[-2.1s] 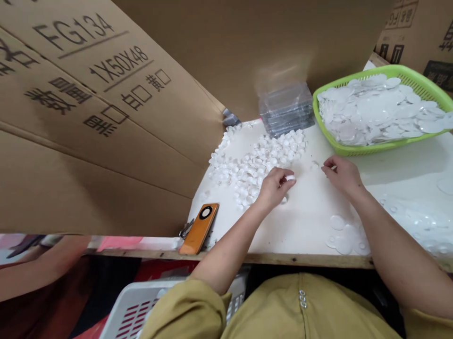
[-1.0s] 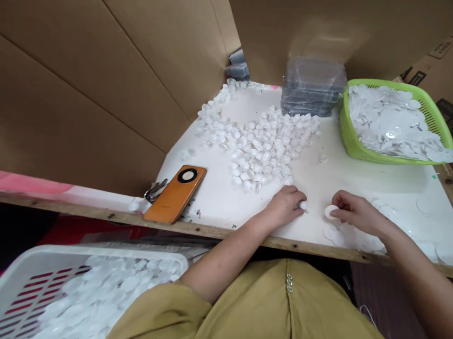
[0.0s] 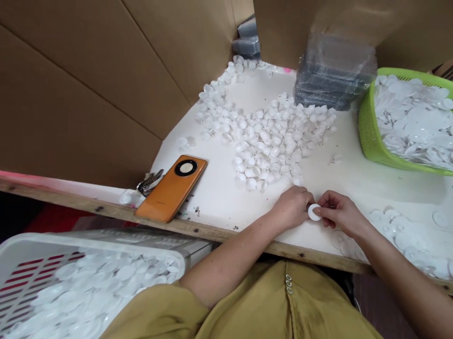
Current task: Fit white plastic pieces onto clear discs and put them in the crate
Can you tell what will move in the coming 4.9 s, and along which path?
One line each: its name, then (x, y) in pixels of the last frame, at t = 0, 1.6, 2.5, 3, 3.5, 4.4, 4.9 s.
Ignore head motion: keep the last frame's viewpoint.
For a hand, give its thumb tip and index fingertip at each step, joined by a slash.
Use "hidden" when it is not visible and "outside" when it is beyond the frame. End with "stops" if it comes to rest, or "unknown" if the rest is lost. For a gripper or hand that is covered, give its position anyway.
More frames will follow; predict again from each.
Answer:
round plastic disc: (315, 212) (313, 207) (258, 209) hidden hidden hidden hidden
round plastic disc: hidden hidden hidden (351, 189) (331, 185) (311, 208) (309, 206)
left hand: (317, 213)/(312, 208) (315, 216)/(312, 204) (265, 220)/(262, 212) (167, 245)/(169, 241) unknown
right hand: (313, 209)/(321, 208) (308, 206)/(319, 203) (434, 215)/(440, 218) (354, 186)/(352, 182) (333, 183)/(331, 181) (309, 204)/(315, 204) (307, 202)/(314, 204)

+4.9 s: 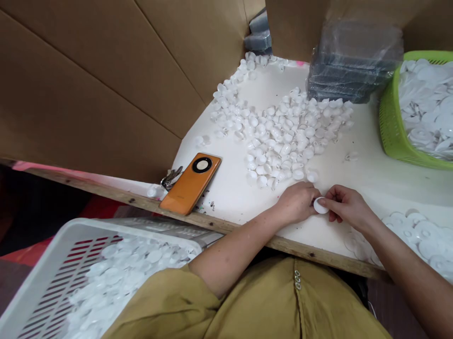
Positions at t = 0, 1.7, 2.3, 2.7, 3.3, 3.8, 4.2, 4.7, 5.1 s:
round plastic disc: hidden hidden hidden hidden (322, 215) (315, 216) (313, 213) stops
right hand: (319, 201)/(327, 203) (337, 176)/(338, 175) (334, 213)/(334, 215) (349, 235)/(352, 233) (320, 212)/(323, 206) (311, 211)/(321, 210) (309, 211)/(319, 209) stops

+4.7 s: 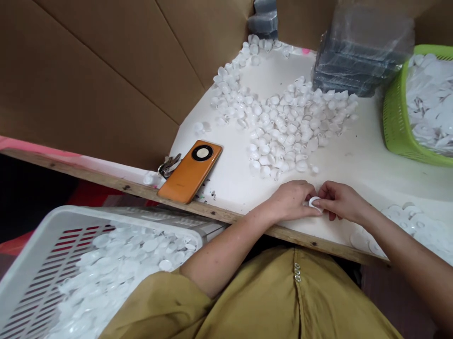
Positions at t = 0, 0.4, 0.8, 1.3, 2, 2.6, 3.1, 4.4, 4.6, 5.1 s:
round plastic disc: hidden hidden hidden (353, 227) (345, 190) (336, 202) (317, 202) hidden hidden hidden
small white plastic cap: hidden hidden (315, 168) (315, 168) (313, 184) (311, 198) hidden hidden hidden hidden
left hand: (321, 215)/(313, 202) (320, 212)/(315, 198) (311, 212)/(312, 202) unknown
right hand: (312, 202)/(321, 201) (311, 204)/(318, 200) (343, 210)/(349, 211) (353, 226)/(357, 224) (345, 189)/(344, 187) (337, 199)/(338, 200) (314, 199)/(322, 198) (391, 211)/(399, 213) (388, 202)/(395, 206) (340, 209)/(340, 205)

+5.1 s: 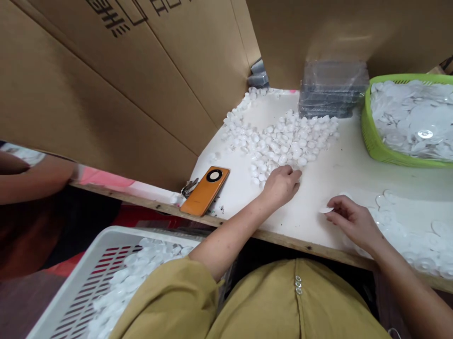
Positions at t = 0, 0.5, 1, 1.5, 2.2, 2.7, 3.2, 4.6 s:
round plastic disc: (326, 210) (325, 203) (316, 210) (307, 207) (304, 208) (302, 212) hidden hidden
left hand: (296, 184)/(299, 180) (305, 210)/(313, 203) (308, 215)/(309, 208) (310, 217)/(307, 209) (310, 218)/(308, 210) (306, 222)/(306, 213) (166, 249)/(165, 245) (314, 218)/(309, 210)
right hand: (327, 212)/(329, 210) (326, 203)/(327, 200) (315, 208)/(320, 209) (307, 209)/(313, 207) (306, 210)/(311, 208) (307, 210)/(314, 207) (342, 197)/(343, 198) (308, 209)/(316, 209)

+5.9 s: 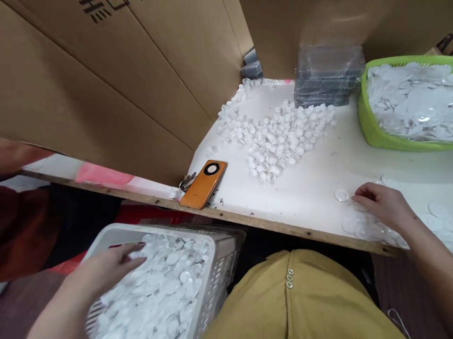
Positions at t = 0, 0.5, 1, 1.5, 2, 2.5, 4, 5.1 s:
round plastic disc: (342, 195) (333, 195) (322, 194) (304, 199) (304, 195) (182, 246) hidden hidden
right hand: (352, 196)/(355, 197) (340, 190)/(338, 190) (320, 192)/(322, 193) (298, 196)/(308, 195) (299, 196)/(309, 192) (355, 195)/(361, 194) (296, 197)/(306, 197) (353, 204)/(358, 200)

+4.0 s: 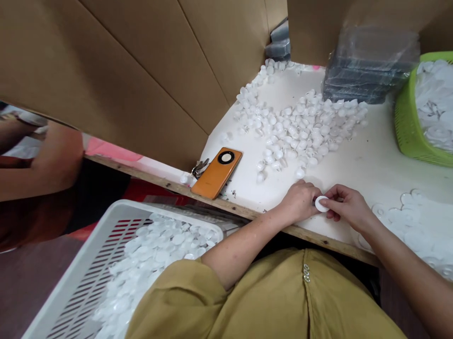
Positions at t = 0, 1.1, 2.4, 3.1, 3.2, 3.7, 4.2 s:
right hand: (318, 201)/(326, 201) (376, 215)/(381, 211) (346, 196)/(347, 198) (312, 190)/(321, 192) stops

